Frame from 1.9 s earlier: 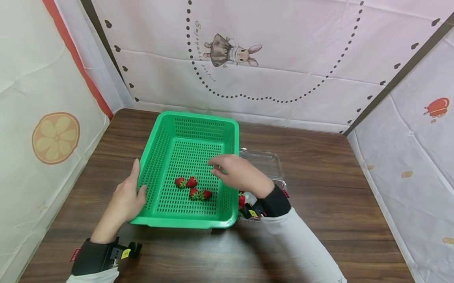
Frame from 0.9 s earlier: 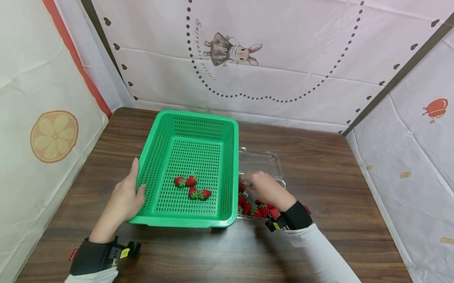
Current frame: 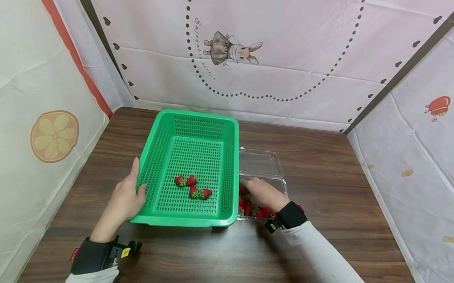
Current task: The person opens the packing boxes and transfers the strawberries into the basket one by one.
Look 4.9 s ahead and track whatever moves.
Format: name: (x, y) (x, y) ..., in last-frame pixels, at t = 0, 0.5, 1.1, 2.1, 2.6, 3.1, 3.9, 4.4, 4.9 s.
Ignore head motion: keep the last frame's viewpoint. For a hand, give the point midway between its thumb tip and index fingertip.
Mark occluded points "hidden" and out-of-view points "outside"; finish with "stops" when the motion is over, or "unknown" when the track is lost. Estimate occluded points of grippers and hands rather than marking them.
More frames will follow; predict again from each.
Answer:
red strawberry: (243, 190) (250, 188) (244, 167) hidden hidden hidden (206, 183) stops
right hand: (232, 192) (238, 190) (230, 168) (193, 170) (194, 174) (191, 177) (217, 162) (236, 175) (232, 193)

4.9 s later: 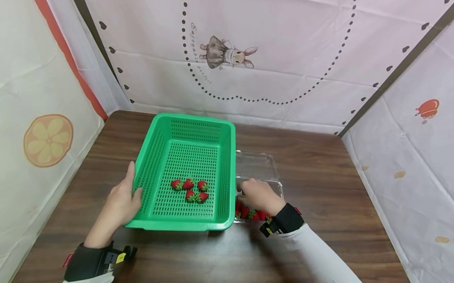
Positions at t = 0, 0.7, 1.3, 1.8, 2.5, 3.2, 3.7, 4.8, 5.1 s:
red strawberry: (238, 204) (238, 201) (241, 193) (245, 178) (215, 168) (193, 180) (195, 186) stops
right hand: (229, 195) (227, 203) (228, 195) (232, 183) (203, 172) (187, 184) (187, 188) (202, 179) (220, 179)

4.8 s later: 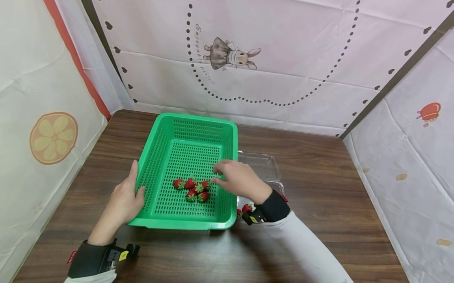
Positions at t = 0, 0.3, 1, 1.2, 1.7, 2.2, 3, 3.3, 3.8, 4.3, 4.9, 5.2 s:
red strawberry: (247, 208) (247, 208) (247, 208) (247, 209) (246, 207) (247, 188) (211, 170) (197, 171) (185, 181) (182, 186) (185, 189) (185, 189)
right hand: (204, 178) (222, 178) (234, 204) (234, 209) (234, 210) (233, 191) (198, 174) (184, 174) (178, 186) (176, 189) (179, 180) (202, 174)

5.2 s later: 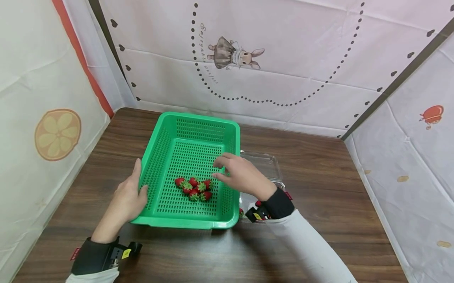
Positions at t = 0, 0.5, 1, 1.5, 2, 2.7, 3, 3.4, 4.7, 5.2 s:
red strawberry: (241, 212) (241, 212) (241, 209) (242, 205) (244, 199) (246, 175) (227, 170) (206, 170) (198, 176) (200, 177)
right hand: (205, 173) (234, 176) (231, 206) (232, 210) (235, 205) (235, 180) (218, 174) (195, 174) (191, 174) (204, 166)

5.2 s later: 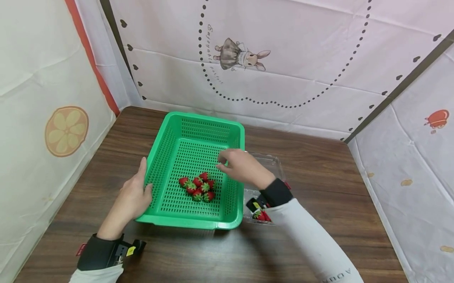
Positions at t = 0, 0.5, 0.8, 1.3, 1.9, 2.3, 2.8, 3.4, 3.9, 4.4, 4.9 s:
red strawberry: (259, 216) (259, 216) (259, 216) (256, 213) (254, 184) (236, 169) (206, 167) (189, 170) (190, 174) stops
right hand: (208, 166) (240, 192) (243, 212) (244, 215) (240, 188) (224, 174) (193, 171) (178, 173) (179, 176) (184, 167) (211, 168)

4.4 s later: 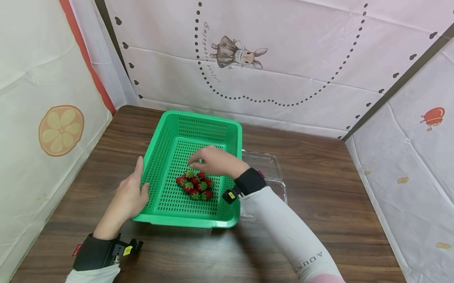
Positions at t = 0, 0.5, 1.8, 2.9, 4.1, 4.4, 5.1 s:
red strawberry: (264, 214) (264, 214) (265, 213) (256, 189) (195, 178) stops
right hand: (181, 166) (208, 167) (250, 206) (244, 193) (184, 180) (184, 179) (206, 173)

